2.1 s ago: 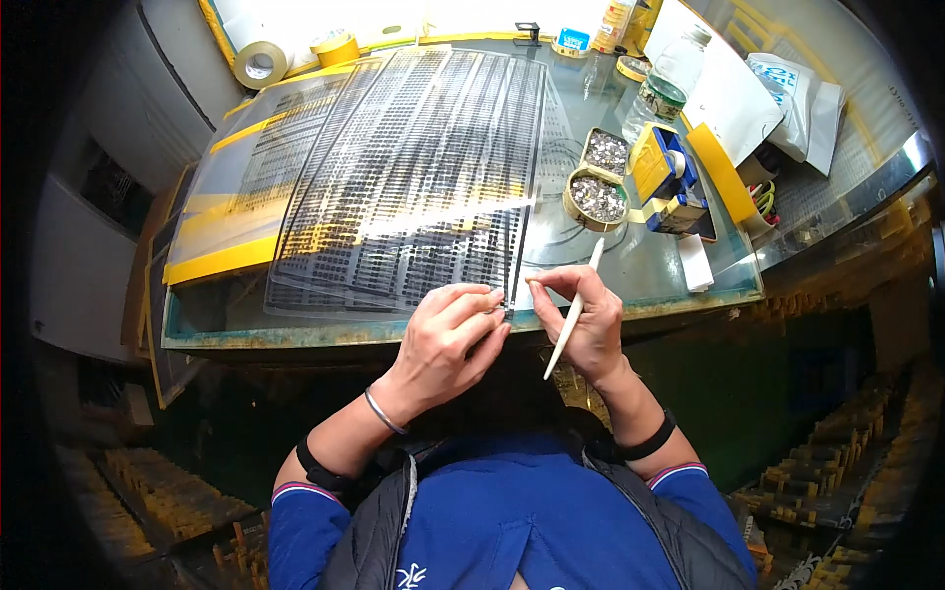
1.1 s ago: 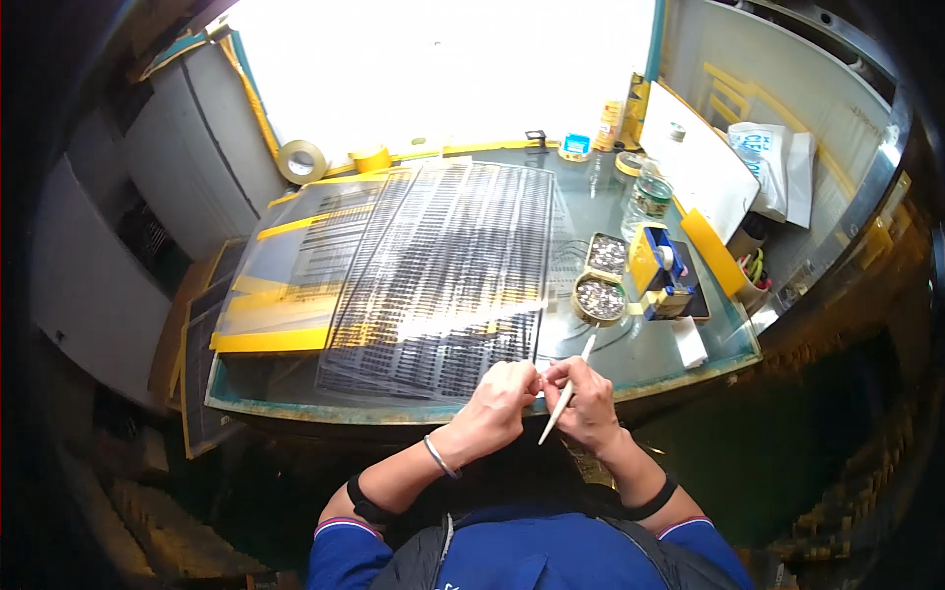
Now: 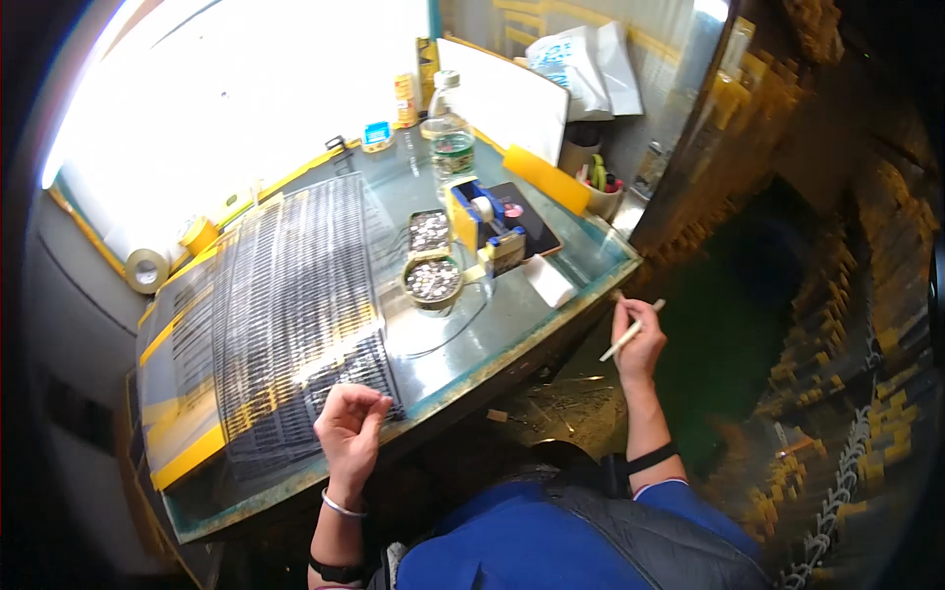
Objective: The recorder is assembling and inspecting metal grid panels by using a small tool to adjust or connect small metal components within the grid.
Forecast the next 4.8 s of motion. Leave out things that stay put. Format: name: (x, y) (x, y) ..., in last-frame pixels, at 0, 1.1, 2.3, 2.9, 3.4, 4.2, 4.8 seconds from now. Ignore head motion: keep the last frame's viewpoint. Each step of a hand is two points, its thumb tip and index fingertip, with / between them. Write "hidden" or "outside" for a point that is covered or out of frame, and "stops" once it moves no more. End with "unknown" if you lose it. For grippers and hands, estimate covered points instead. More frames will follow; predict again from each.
white craft knife: (631, 332) (481, 354) (492, 312) (474, 300) stops
stack of clear sheets with black grid pattern: (303, 317) (303, 317) (285, 332) (265, 366) (286, 388) (288, 404) (307, 418)
left hand: (385, 403)/(374, 400) (397, 268)/(394, 260) (222, 449)/(218, 431) (296, 456)/(300, 450) (320, 477)/(335, 469) (245, 519)/(231, 509) (231, 531)/(226, 523)
right hand: (622, 303)/(627, 302) (446, 336)/(453, 331) (472, 318)/(482, 287) (423, 418)/(405, 394) (406, 376)/(399, 328) (447, 349)/(440, 299) (459, 358)/(441, 303)

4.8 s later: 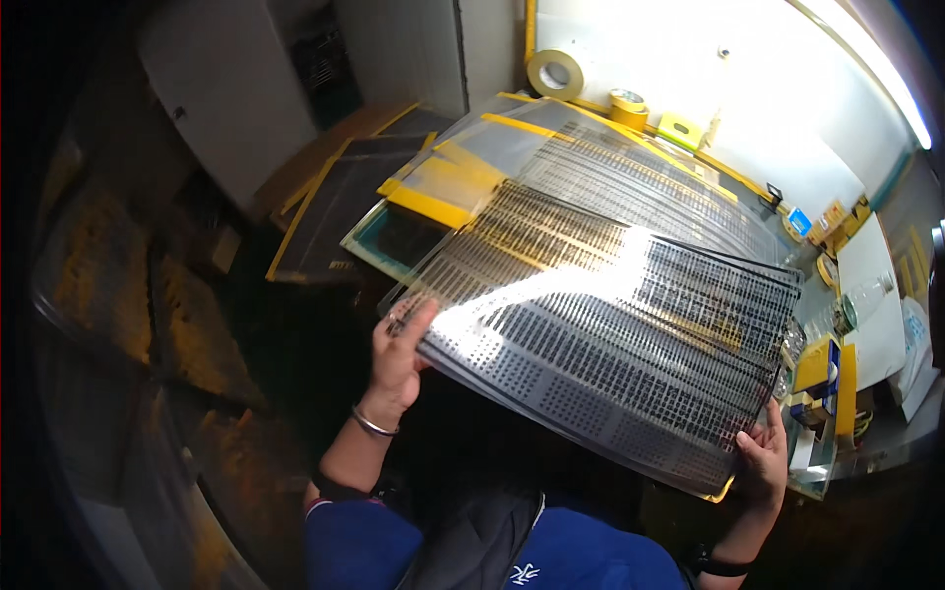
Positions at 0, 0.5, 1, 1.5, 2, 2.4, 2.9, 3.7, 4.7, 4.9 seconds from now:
stack of clear sheets with black grid pattern: (605, 332) (605, 321) (621, 318) (683, 236) (655, 214) (653, 206) (612, 208) (643, 282) (653, 315) (643, 312)
left hand: (437, 309)/(435, 297) (419, 323)/(412, 289) (417, 290)/(391, 230) (617, 266)/(641, 263) (664, 289)/(675, 264) (659, 268)/(656, 260) (577, 253)/(583, 239) (579, 345)/(591, 309) (615, 429)/(610, 423) (609, 429)/(615, 422)
right hand: (741, 435)/(759, 389) (743, 434)/(758, 388) (711, 425)/(738, 382) (740, 397)/(739, 370) (719, 406)/(720, 389) (719, 408)/(721, 388) (726, 400)/(742, 377) (747, 389)/(722, 366) (721, 388)/(710, 375) (698, 392)/(694, 372)

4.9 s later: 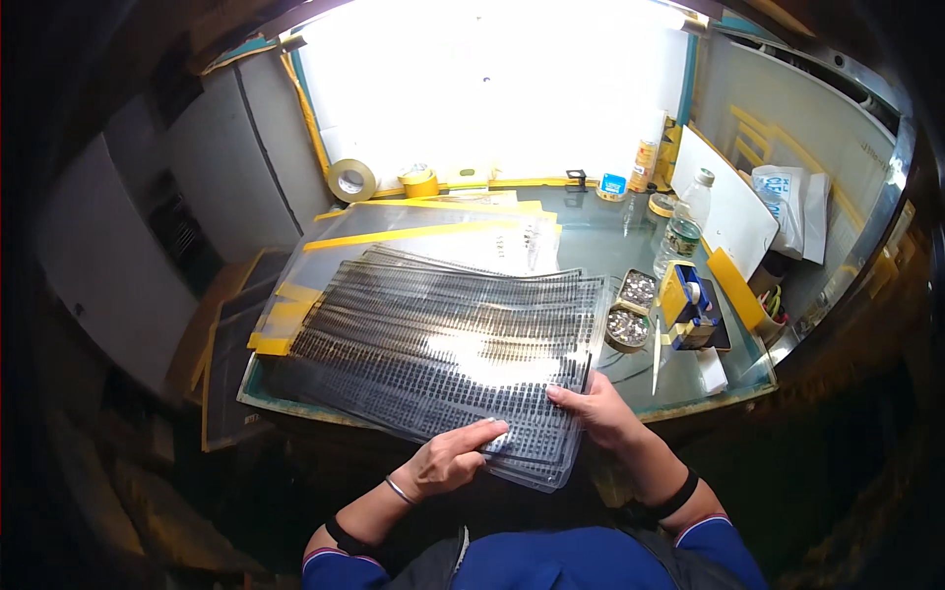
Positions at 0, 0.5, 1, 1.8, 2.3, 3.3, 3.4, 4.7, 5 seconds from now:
stack of clear sheets with black grid pattern: (458, 354) (478, 357) (474, 376) (444, 246) (431, 283) (507, 277) (512, 272) (538, 352) (622, 405)
clear plastic sleeve with yellow edges: (399, 265) (399, 265) (399, 265) hidden hidden hidden hidden (389, 264) (384, 286)
left hand: (490, 456)/(487, 449) (364, 415)/(319, 381) (348, 463)/(302, 383) (285, 349)/(277, 340) (268, 338)/(274, 324) (309, 289)/(317, 282) (317, 271)/(327, 267) (399, 397)/(394, 369) (391, 338)/(385, 349)
right hand: (550, 388)/(542, 374) (610, 384)/(599, 358) (619, 402)/(604, 380) (654, 342)/(647, 324) (630, 329)/(627, 303) (674, 334)/(667, 310) (694, 329)/(688, 304) (744, 392)/(724, 372) (799, 436)/(784, 407)

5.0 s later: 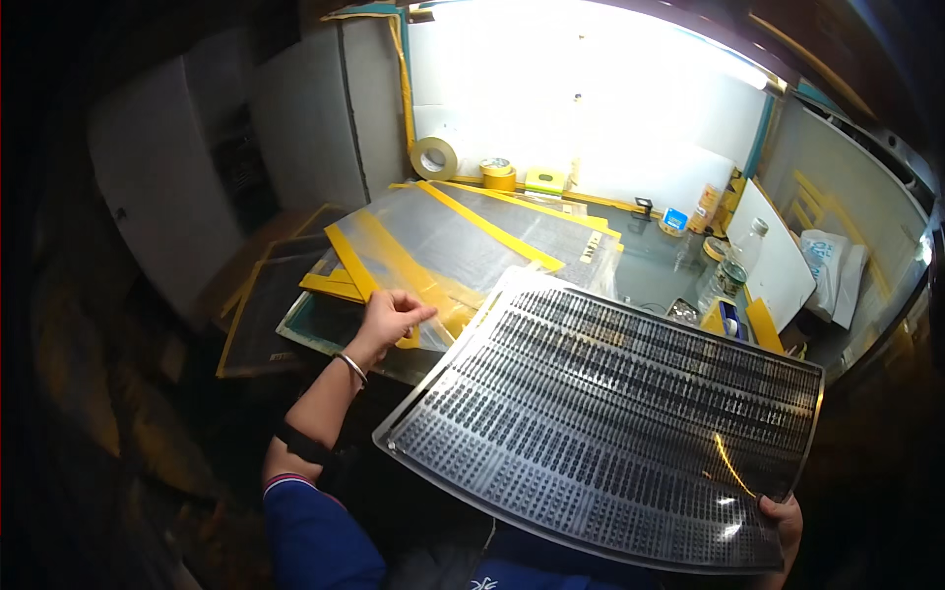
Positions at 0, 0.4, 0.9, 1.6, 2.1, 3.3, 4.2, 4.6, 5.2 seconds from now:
stack of clear sheets with black grid pattern: (613, 420) (613, 427) (617, 399) (609, 395) (507, 327) (428, 302) (266, 237) (266, 285) (285, 311)
clear plastic sleeve with yellow edges: (436, 265) (439, 263) (431, 272) (433, 283) (504, 318) (433, 298) (258, 239) (260, 284) (279, 305)
left hand: (433, 310)/(425, 317) (421, 312)/(408, 314) (399, 359)/(395, 355) (463, 357)/(463, 346) (573, 420)/(580, 413) (408, 382)/(423, 395) (212, 322)/(212, 316) (257, 341)/(252, 342) (300, 364)/(291, 370)
right hand: (761, 495)/(756, 465) (748, 498)/(746, 470) (728, 478)/(729, 454) (713, 468)/(713, 442) (557, 406)/(552, 401) (625, 387)/(620, 380) (640, 379)/(638, 375) stops

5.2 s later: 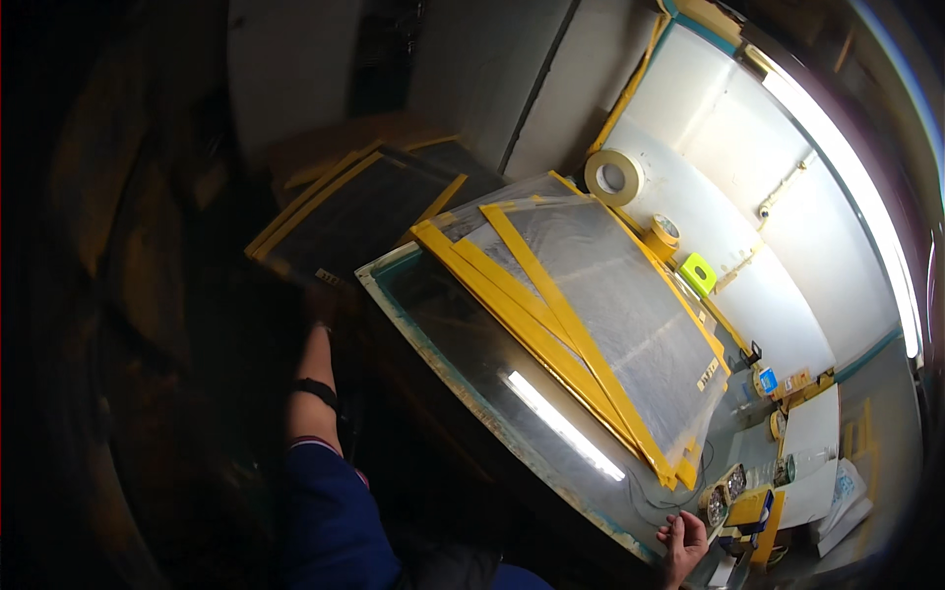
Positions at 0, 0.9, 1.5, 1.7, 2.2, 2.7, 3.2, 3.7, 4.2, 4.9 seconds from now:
clear plastic sleeve with yellow edges, labeled 22830: (613, 310) (614, 307) (651, 328) (614, 401) (597, 406) (605, 406) (608, 406) (609, 404) (617, 413) (609, 411)
stack of dark circuit-pattern sheets: (613, 310) (609, 304) (641, 319) (601, 390) (583, 396) (587, 394) (587, 391) (587, 388) (590, 394) (581, 390)
left hand: (338, 283)/(323, 282) (633, 472)/(657, 438) (697, 409)/(715, 409) (589, 514)/(611, 517) (583, 560)/(615, 540) (582, 533)/(586, 531) (579, 534)/(586, 531) (579, 537)/(584, 533) (580, 552)/(582, 544) (608, 508)/(601, 511)
right hand: (678, 521)/(681, 511) (663, 514)/(660, 502) (662, 513)/(658, 500) (646, 517)/(642, 510) (639, 525)/(640, 519) (687, 521)/(694, 509) (699, 521)/(705, 506) (691, 516)/(692, 500) (649, 523)/(632, 495) (622, 520)/(614, 494)

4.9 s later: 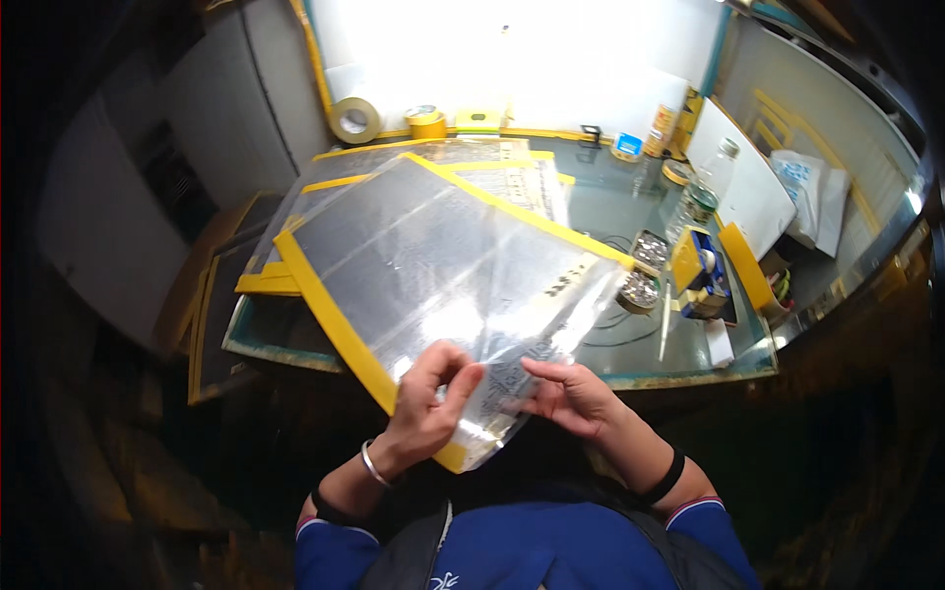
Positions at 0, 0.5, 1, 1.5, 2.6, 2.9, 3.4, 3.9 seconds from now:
clear plastic sleeve with yellow edges, labeled 22830: (443, 288) (453, 289) (464, 269) (472, 283) (409, 232) (371, 236) (385, 235) (346, 217)
stack of dark circuit-pattern sheets: (443, 288) (455, 289) (465, 269) (474, 283) (588, 274) (672, 277) (680, 250) (620, 277)
left hand: (475, 371)/(471, 377) (334, 339)/(315, 331) (244, 300)/(255, 295) (243, 279)/(254, 272) (280, 267)/(283, 270) (257, 259)/(262, 263) (319, 264)/(325, 269) (323, 269)/(384, 269)
right hand: (522, 371)/(505, 352) (573, 348)/(570, 321) (644, 353)/(637, 319) (665, 356)/(662, 323) (761, 362)/(762, 341) (818, 420)/(826, 405) (813, 413)/(819, 399) (773, 381)/(772, 365)

